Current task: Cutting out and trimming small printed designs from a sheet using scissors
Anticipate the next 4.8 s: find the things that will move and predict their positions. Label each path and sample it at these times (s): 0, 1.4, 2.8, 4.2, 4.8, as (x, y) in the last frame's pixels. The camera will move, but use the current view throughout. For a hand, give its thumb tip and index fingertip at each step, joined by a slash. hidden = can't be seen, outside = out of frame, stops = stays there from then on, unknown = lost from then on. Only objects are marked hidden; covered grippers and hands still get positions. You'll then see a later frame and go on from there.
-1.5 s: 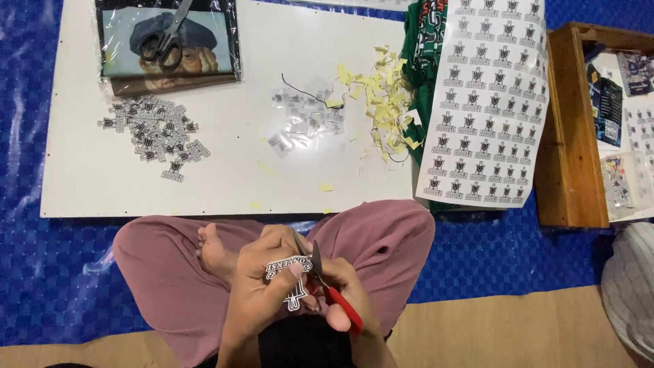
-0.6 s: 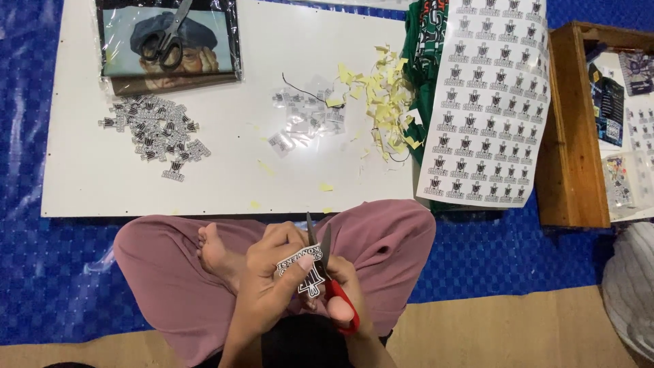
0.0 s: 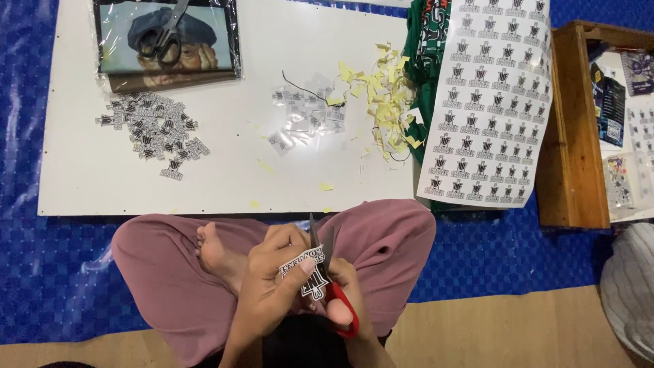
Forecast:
red-handled scissors: (329, 282) (330, 283) (331, 277) (326, 267) (356, 231)
black-and-white logo sticker: (306, 269) (311, 270) (314, 263) (300, 242) (310, 225)
left hand: (312, 266)/(318, 276) (316, 266)/(317, 283) (316, 260)/(319, 274) (299, 239)/(290, 248) (305, 228)/(305, 220)
right hand: (303, 299)/(301, 279) (317, 298)/(306, 278) (337, 305)/(303, 269) (318, 279)/(306, 264) (329, 246)/(331, 217)

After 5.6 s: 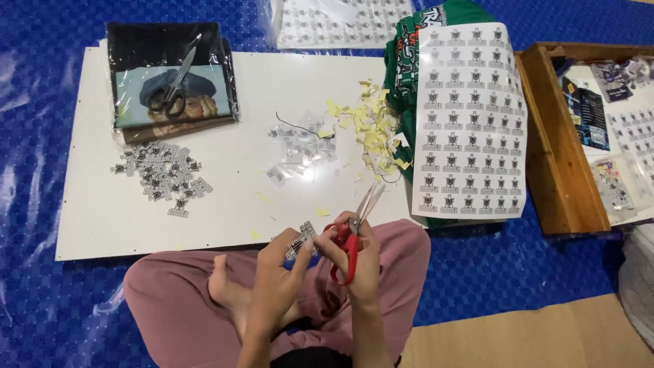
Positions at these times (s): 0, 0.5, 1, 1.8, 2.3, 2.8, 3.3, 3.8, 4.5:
red-handled scissors: (352, 234) (327, 253) (309, 270) (310, 275) (312, 276) (309, 278) (309, 279) (307, 282) (310, 285)
black-and-white logo sticker: (301, 239) (276, 235) (277, 246) (280, 252) (284, 255) (282, 256) (279, 254) (276, 256) (276, 262)
left hand: (309, 247)/(307, 243) (287, 239)/(283, 239) (288, 248)/(280, 245) (289, 252)/(276, 254) (292, 253)/(283, 260) (291, 251)/(284, 258) (290, 259)/(285, 258) (289, 265)/(285, 265) (290, 266)/(284, 268)
right hand: (318, 242)/(332, 223) (320, 274)/(300, 241) (305, 300)/(285, 260) (297, 293)/(287, 271) (310, 294)/(289, 273) (317, 304)/(286, 277) (326, 304)/(297, 289) (325, 306)/(291, 290) (294, 290)/(288, 292)

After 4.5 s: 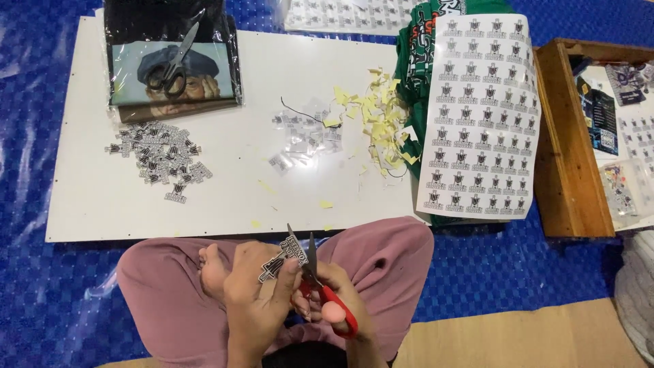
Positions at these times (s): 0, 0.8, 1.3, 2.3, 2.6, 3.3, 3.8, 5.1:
left hand: (298, 263)/(291, 264) (299, 266)/(295, 268) (294, 270)/(293, 277) (291, 267)/(289, 265) (292, 268)/(284, 262) (293, 268)/(285, 262) (292, 267)/(288, 269) (292, 269)/(290, 270)
right hand: (300, 287)/(293, 288) (320, 304)/(292, 290) (332, 318)/(302, 299) (333, 315)/(296, 296) (331, 317)/(297, 296) (333, 314)/(296, 298) (334, 313)/(296, 299) (314, 301)/(293, 296)

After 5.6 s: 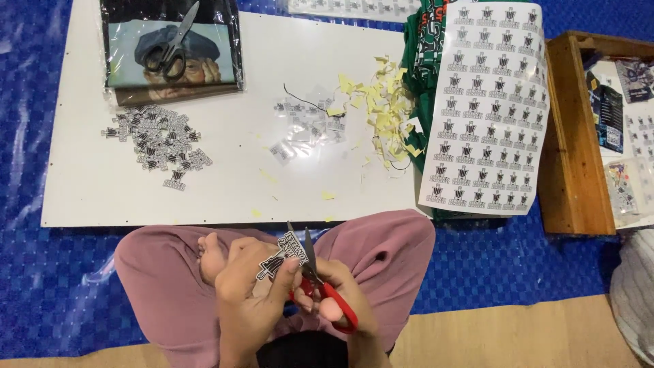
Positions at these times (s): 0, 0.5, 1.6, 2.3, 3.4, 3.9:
right hand: (312, 297)/(297, 289) (320, 303)/(291, 284) (331, 315)/(298, 293) (335, 320)/(299, 294) stops

